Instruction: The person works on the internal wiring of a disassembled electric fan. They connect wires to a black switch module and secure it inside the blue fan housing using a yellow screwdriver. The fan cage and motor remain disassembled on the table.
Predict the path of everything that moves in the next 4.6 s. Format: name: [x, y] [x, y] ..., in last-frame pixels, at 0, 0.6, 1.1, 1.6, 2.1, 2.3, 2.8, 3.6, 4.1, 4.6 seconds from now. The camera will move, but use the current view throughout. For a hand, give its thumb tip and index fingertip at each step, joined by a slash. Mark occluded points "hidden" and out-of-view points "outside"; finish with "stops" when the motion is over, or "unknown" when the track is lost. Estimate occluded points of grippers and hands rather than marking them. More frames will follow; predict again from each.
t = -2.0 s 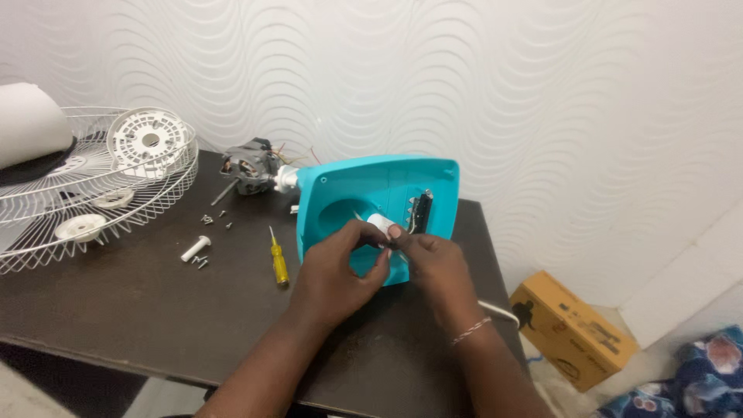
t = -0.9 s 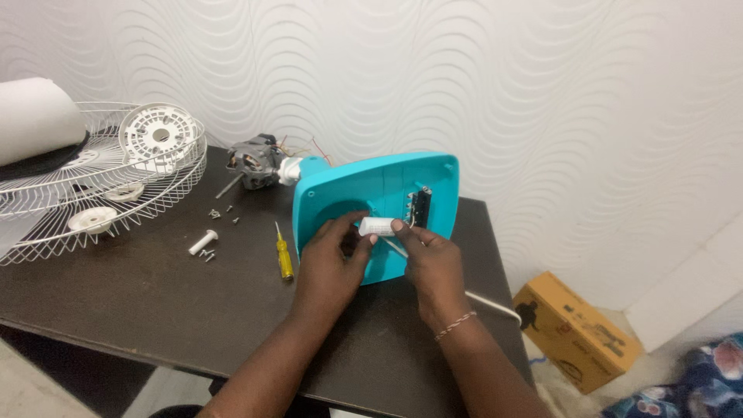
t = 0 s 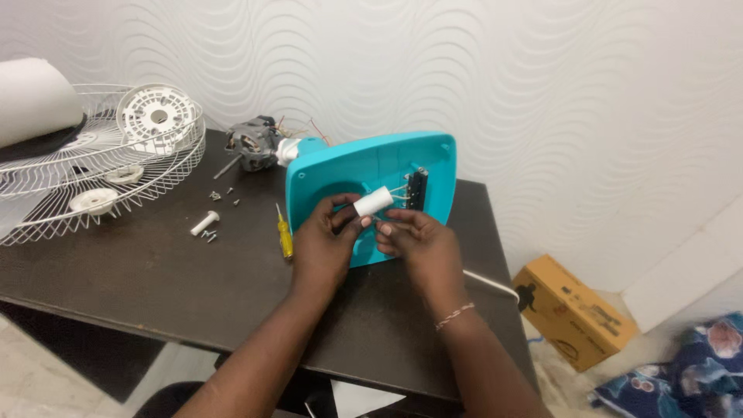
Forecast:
white cylindrical capacitor: [373, 202] [371, 205] [365, 208] [368, 208] [367, 209] [366, 211] [370, 210] [376, 220] [370, 208] [371, 205]
left hand: [367, 220]/[355, 199] [363, 225]/[352, 204] [358, 220]/[350, 199] [359, 224]/[352, 202] [357, 225]/[349, 203] [358, 227]/[351, 203] [361, 229]/[350, 207] [363, 234]/[354, 206] [352, 211]/[339, 196] [358, 213]/[345, 205]
right hand: [386, 224]/[387, 214] [386, 228]/[387, 221] [373, 234]/[376, 228] [364, 232]/[367, 224] [360, 233]/[366, 228] [358, 233]/[367, 233] [363, 229]/[368, 223] [369, 231]/[369, 218] [365, 227]/[367, 225] [368, 225]/[368, 222]

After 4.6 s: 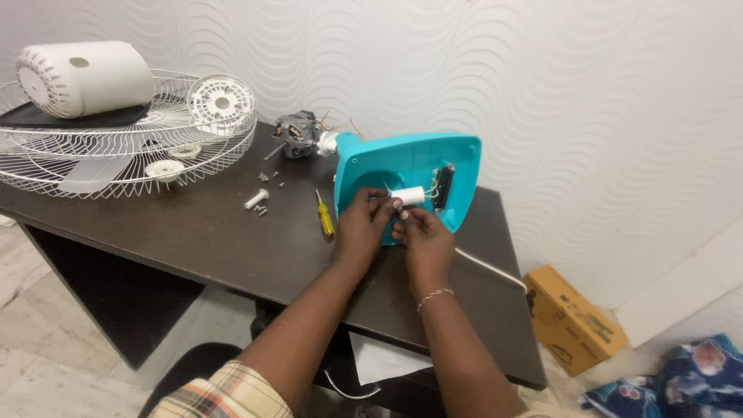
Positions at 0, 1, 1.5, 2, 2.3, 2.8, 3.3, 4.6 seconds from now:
left hand: [397, 202]/[383, 196] [400, 215]/[387, 194] [391, 211]/[385, 195] [371, 200]/[384, 198] [394, 211]/[385, 197] stops
right hand: [404, 213]/[402, 211] [406, 211]/[403, 209] [402, 215]/[396, 216] [348, 232]/[359, 231] [312, 231]/[301, 216] [293, 247]/[297, 231] [295, 231]/[287, 209] [300, 237]/[303, 244]

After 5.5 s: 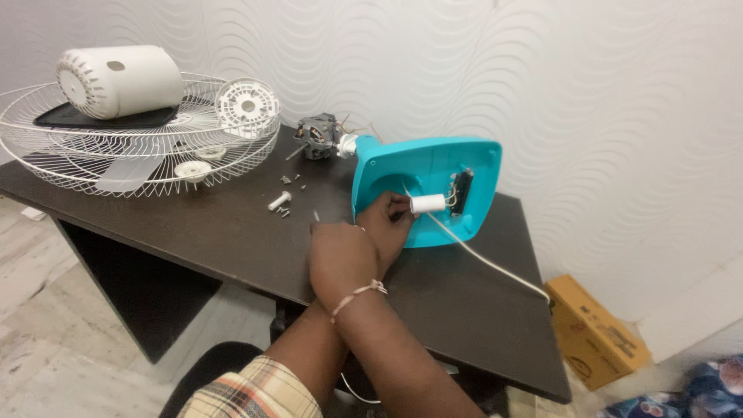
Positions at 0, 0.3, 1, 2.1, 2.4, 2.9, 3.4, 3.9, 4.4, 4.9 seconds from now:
yellow screwdriver: [318, 221] [347, 201] [447, 252] [449, 250] [447, 247] [443, 248] [437, 239] [444, 244] [443, 242] [448, 246]
right hand: [324, 243]/[318, 238] [348, 249]/[340, 223] [444, 254]/[446, 242] [445, 249]/[447, 237] [444, 251]/[447, 240] [433, 246]/[453, 241] [438, 240]/[434, 257] [435, 243]/[447, 242] [430, 245]/[445, 239] [429, 237]/[445, 237]

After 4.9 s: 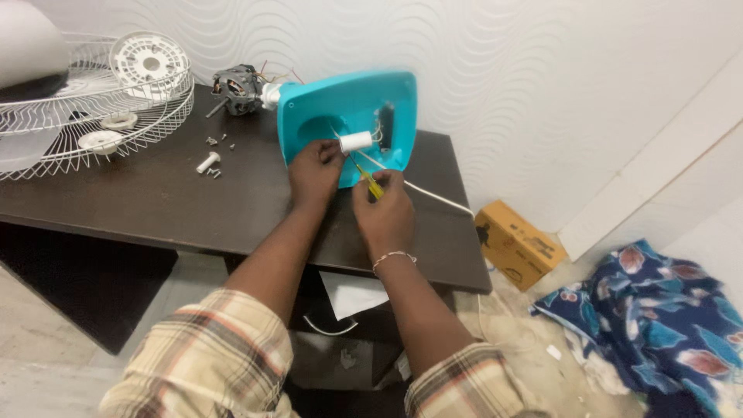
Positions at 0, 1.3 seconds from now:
right hand: [361, 182]/[377, 181] [382, 171]/[386, 188]

